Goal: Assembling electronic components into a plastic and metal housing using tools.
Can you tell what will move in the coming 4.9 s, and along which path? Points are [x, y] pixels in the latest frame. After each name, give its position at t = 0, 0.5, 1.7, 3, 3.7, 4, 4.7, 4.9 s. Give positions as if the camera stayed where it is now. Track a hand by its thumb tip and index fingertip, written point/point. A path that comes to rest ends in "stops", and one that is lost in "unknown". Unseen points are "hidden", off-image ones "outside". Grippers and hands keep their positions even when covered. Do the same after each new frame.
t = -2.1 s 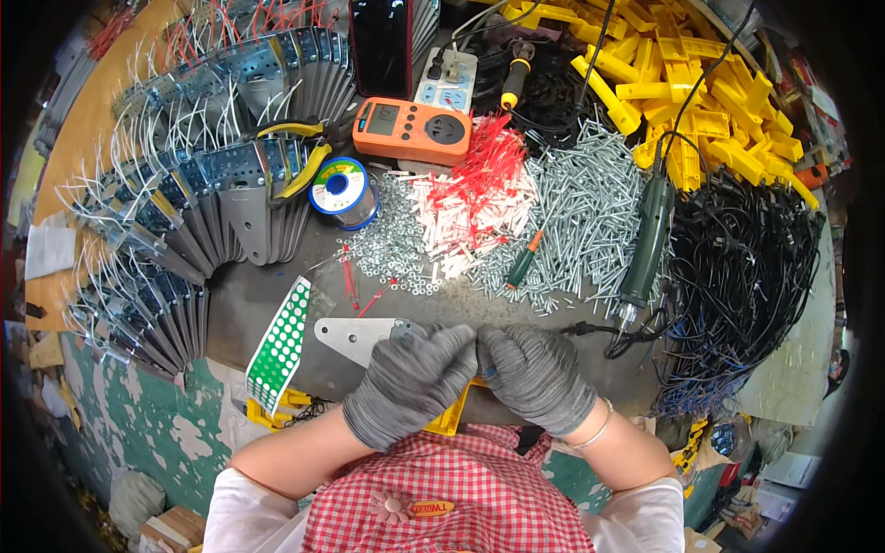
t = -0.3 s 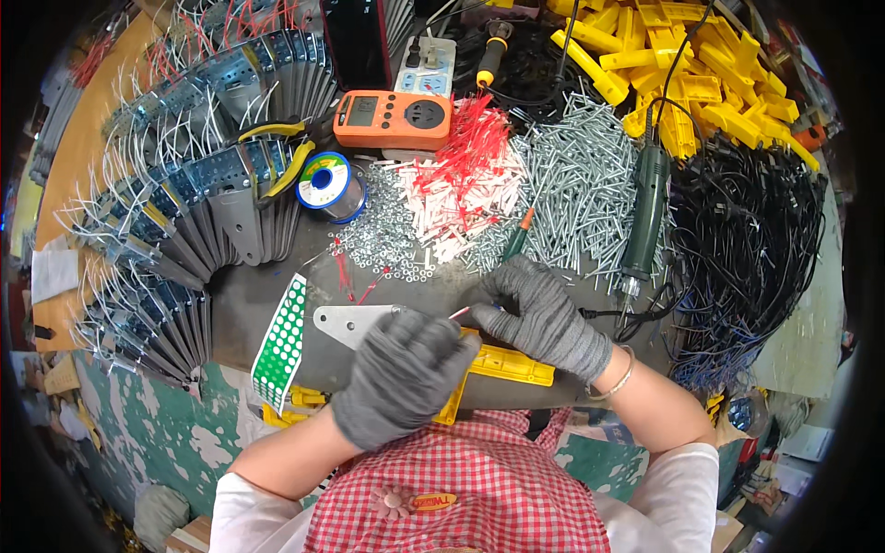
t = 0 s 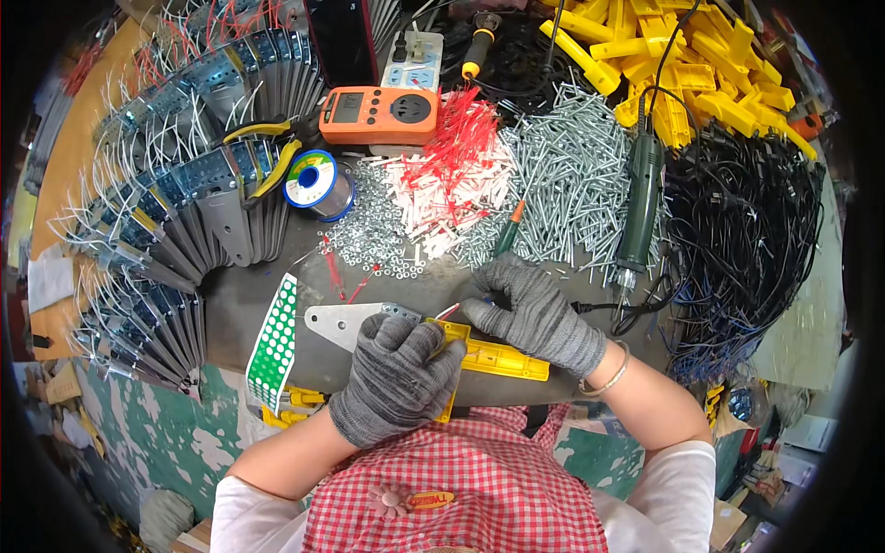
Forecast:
black and yellow soldering iron: [480, 44] [480, 44] [480, 44] [480, 44] [480, 44] [480, 44] [485, 61] [517, 105]
black power cord: [622, 310] [619, 311] [613, 312] [616, 316] [570, 324] stops
left hand: [446, 364]/[460, 343] [444, 376]/[455, 353] [455, 369]/[452, 347] [465, 381]/[461, 359] [301, 314]/[301, 299] [303, 324]/[304, 297] [305, 330]/[303, 310] [306, 318]/[312, 299]
right hand: [468, 309]/[471, 290] [502, 375]/[498, 352] [488, 369]/[484, 358] [492, 371]/[489, 364] [509, 386]/[508, 356] [544, 240]/[545, 230] [473, 73]/[464, 47] [509, 135]/[504, 89]

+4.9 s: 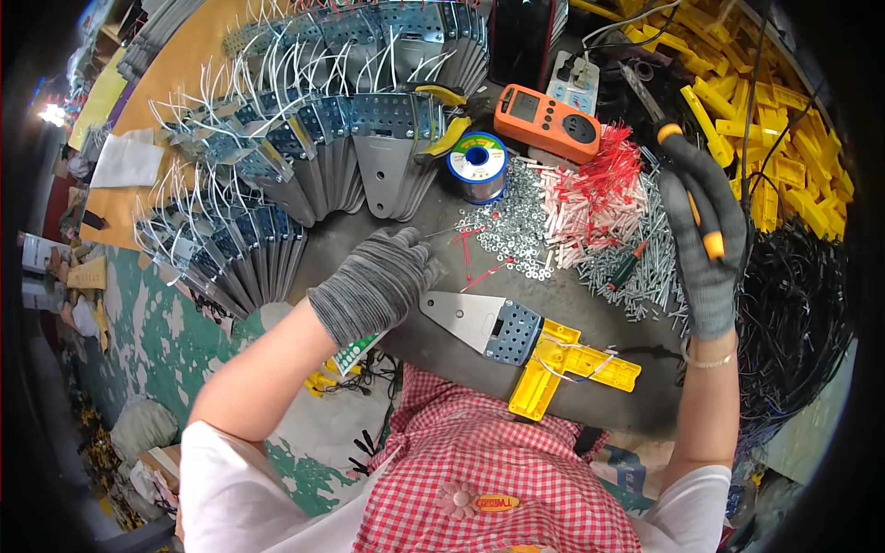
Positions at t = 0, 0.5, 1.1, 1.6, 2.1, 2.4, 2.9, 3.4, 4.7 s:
black and yellow soldering iron: [680, 163] [713, 221] [662, 223] [633, 224] [642, 233] [637, 263] [635, 275] [639, 275] [661, 90]
short piece of solder wire: [441, 234] [460, 261] [493, 310] [490, 304] [493, 314] [493, 325] [493, 332] [451, 238] hidden
left hand: [414, 288]/[426, 272] [488, 355]/[512, 331] [542, 365]/[557, 340] [545, 363]/[561, 340] [537, 385]/[557, 363] [536, 400]/[557, 377] [536, 405]/[560, 382] [443, 303]/[430, 256] [513, 381]/[531, 319]
right hand: [670, 185]/[677, 147] [697, 238]/[712, 205] [653, 190]/[643, 198] [619, 195]/[613, 209] [635, 197]/[618, 207] [627, 231]/[616, 243] [620, 241]/[613, 256] [625, 242]/[614, 249] [651, 106]/[657, 88]

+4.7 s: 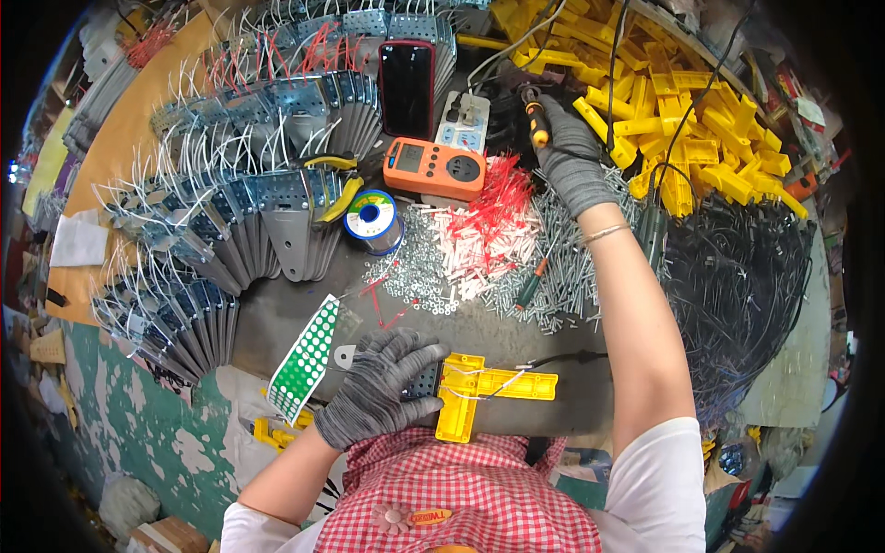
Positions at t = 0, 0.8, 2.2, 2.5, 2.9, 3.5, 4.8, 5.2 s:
black and yellow soldering iron: [534, 111] [515, 119] stops
left hand: [437, 409]/[440, 351] [467, 382]/[470, 363] [461, 402]/[462, 388] [454, 404]/[459, 388] [455, 419]/[468, 402] [460, 420]/[471, 407] [526, 385]/[539, 308] [509, 402]/[531, 326]
right hand: [532, 126]/[537, 107] [494, 379]/[492, 361] [496, 402]/[495, 379] [495, 399]/[491, 381] [478, 380]/[464, 360] [502, 334]/[496, 319] [451, 381]/[450, 352] [540, 407]/[496, 384]

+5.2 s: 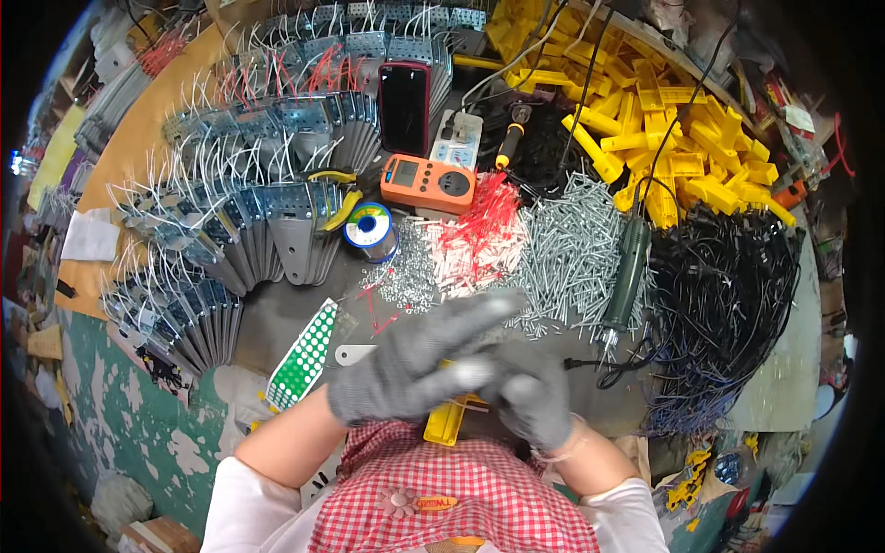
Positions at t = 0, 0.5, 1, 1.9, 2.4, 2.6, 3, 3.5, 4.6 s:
metal heating plate with yellow handle housing: [440, 380] [425, 330] [429, 372] [427, 370] [427, 369] [419, 347] [393, 344] [390, 324] [433, 380]
left hand: [491, 398]/[514, 328] [407, 354]/[408, 322] [407, 403]/[412, 363] [393, 404]/[395, 383] [390, 395]/[404, 359] [368, 348]/[375, 322] [349, 358]/[350, 332] [348, 346]/[341, 320] [503, 412]/[524, 376]
right hand: [518, 403]/[480, 382] [601, 276]/[590, 270] [570, 279]/[572, 261] [569, 379]/[579, 360] [524, 392]/[522, 375] [536, 357]/[535, 336] [566, 359]/[565, 346] [449, 450]/[431, 441] [537, 388]/[536, 374]

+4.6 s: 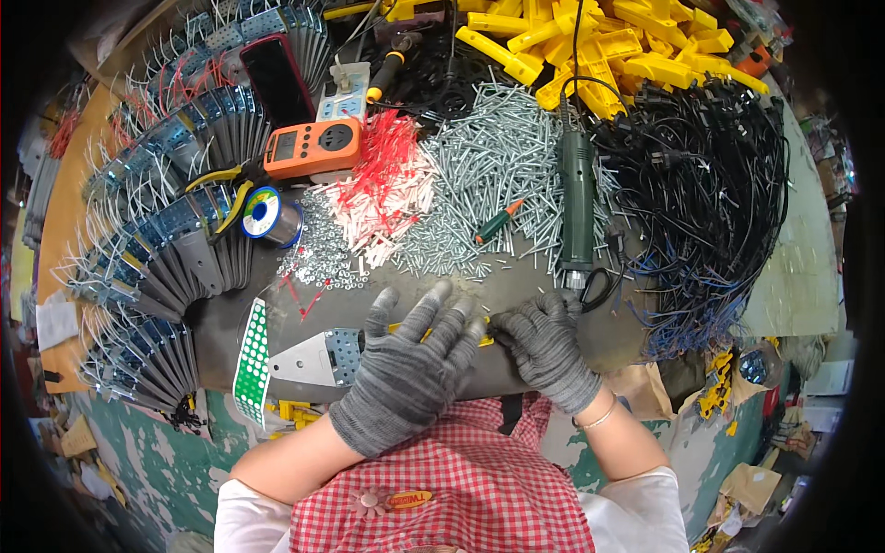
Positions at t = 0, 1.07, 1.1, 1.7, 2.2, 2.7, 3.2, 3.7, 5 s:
yellow plastic housing cover: [506, 58] [506, 58] [506, 58] [506, 58] [510, 63] [479, 178] [505, 248] [414, 359] [411, 351]
black power cord: [595, 293] [546, 326] [542, 327] [568, 307] [539, 318] stops
left hand: [463, 374]/[474, 328] [403, 407]/[405, 389] [402, 409]/[404, 393] [412, 407]/[403, 394] [411, 394]/[406, 383] [414, 405]/[407, 390] [412, 402]/[408, 388] [375, 425]/[377, 404] [405, 339]/[416, 289]
right hand: [503, 337]/[498, 321] [430, 342]/[427, 323] [431, 342]/[429, 322] [407, 341]/[406, 315] [486, 75]/[492, 47] [518, 244]/[504, 236] [497, 267]/[505, 225] [440, 360]/[427, 318] [471, 252]/[487, 247]

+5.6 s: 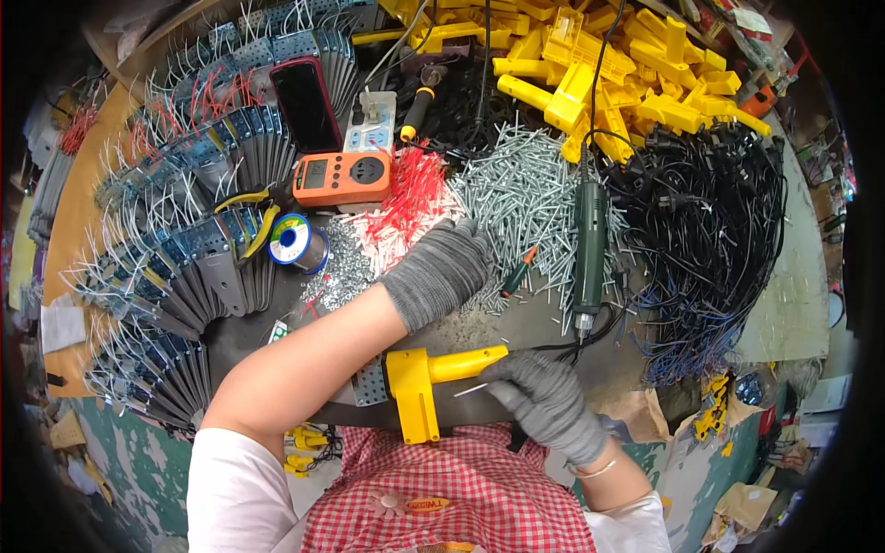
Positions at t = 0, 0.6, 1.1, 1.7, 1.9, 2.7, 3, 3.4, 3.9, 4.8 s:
long silver screw: [472, 390] [451, 383] [450, 381] hidden hidden hidden hidden hidden hidden hidden
left hand: [468, 270]/[476, 252] [447, 358]/[468, 328] [448, 356]/[464, 330] [452, 367]/[454, 352] [454, 355]/[452, 339] [469, 303]/[472, 284] [405, 309]/[403, 296] [418, 453]/[409, 440] [422, 447]/[408, 358] [446, 311]/[447, 294]
right hand: [494, 384]/[492, 371] [469, 380]/[465, 372] [466, 377]/[469, 370] [455, 417]/[456, 404] [457, 421]/[455, 409] [513, 320]/[517, 310] [422, 350]/[417, 341] [426, 351]/[403, 338] [431, 439]/[430, 426] [511, 318]/[507, 308]

